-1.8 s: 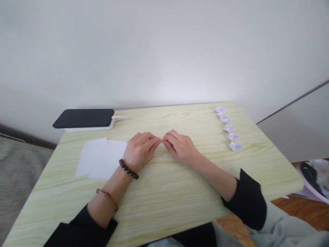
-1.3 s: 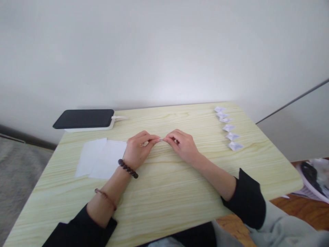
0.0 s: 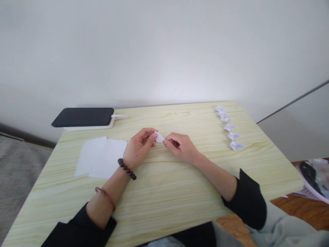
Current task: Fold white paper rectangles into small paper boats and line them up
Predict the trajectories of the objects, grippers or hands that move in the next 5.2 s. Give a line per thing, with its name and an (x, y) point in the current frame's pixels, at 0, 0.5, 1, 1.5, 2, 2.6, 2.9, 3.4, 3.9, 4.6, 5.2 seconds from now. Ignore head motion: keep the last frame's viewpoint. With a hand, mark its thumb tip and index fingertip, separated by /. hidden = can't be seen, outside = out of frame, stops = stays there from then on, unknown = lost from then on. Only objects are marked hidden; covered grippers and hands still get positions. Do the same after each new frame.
left hand: (158, 135)/(159, 133) (160, 135)/(158, 135) (157, 137)/(156, 138) (158, 134)/(157, 136) (156, 135)/(156, 137) (162, 138)/(162, 135) (160, 137)/(158, 138) (163, 141)/(161, 141) (162, 136)/(160, 136) (163, 137)/(163, 135) (163, 141)/(164, 134)
right hand: (165, 143)/(167, 148) (164, 144)/(166, 149) (164, 143)/(167, 149) (164, 144)/(167, 149) (164, 143)/(165, 148) (164, 144)/(167, 148) (164, 144)/(165, 147) (166, 143)/(168, 148) (166, 140)/(167, 143) (161, 146)/(165, 147) (165, 141)/(164, 137)

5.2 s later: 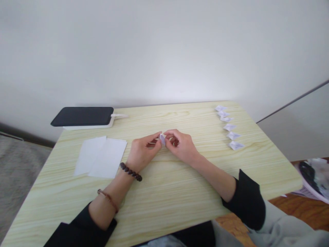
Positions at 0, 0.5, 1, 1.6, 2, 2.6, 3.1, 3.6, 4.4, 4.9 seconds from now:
white folded paper boat: (162, 139) (163, 137) (162, 137) (161, 136) (160, 138) (162, 140) (159, 140) (159, 135) (161, 126) (160, 130)
left hand: (162, 141)/(163, 134) (163, 141)/(161, 134) (163, 136)/(161, 133) (163, 139)/(159, 133) (164, 139)/(160, 138) (162, 141)/(163, 140) (166, 141)/(163, 141) (164, 139)/(160, 137) (162, 124)/(161, 126) (161, 127)/(159, 127)
right hand: (165, 141)/(163, 137) (168, 136)/(164, 137) (169, 138)/(163, 139) (164, 138)/(166, 137) (164, 139)/(165, 140) (165, 141)/(164, 142) (164, 140)/(164, 142) (164, 139)/(164, 140) (161, 125)/(164, 133) (161, 129)/(160, 131)

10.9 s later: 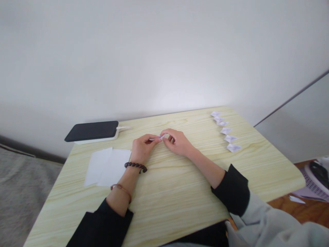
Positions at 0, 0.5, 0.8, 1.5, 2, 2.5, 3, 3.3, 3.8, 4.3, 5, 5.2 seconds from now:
left hand: (161, 140)/(159, 139) (161, 139)/(158, 139) (161, 139)/(158, 137) (160, 140)/(158, 135) (158, 139)/(160, 138) (158, 139)/(160, 139) (158, 139)/(159, 138) (159, 139)/(158, 139) (160, 141)/(160, 137) (159, 139)/(159, 138) (156, 135)/(155, 134) (158, 137)/(156, 135)

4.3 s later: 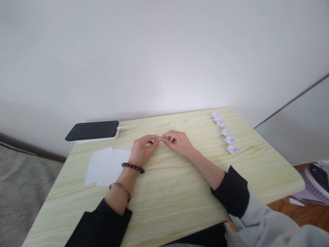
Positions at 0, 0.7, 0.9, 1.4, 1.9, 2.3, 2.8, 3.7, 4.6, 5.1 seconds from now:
white folded paper boat: (160, 139) (160, 136) (160, 136) (161, 139) (160, 137) (159, 131) (157, 130) (157, 128) (157, 130) (157, 132)
left hand: (160, 140)/(160, 138) (156, 136)/(156, 134) (158, 137)/(156, 135) (162, 141)/(161, 140) (160, 139)/(159, 136) (158, 131)/(158, 129) (157, 130)/(154, 128) (157, 128)/(154, 129) (157, 130)/(156, 129) (158, 131)/(157, 132)
right hand: (162, 140)/(161, 141) (164, 135)/(164, 135) (164, 136)/(164, 136) (162, 140)/(160, 140) (163, 138)/(162, 135) (161, 131)/(161, 131) (160, 129)/(160, 131) (161, 129)/(162, 130) (160, 129)/(161, 131) (159, 131)/(160, 133)

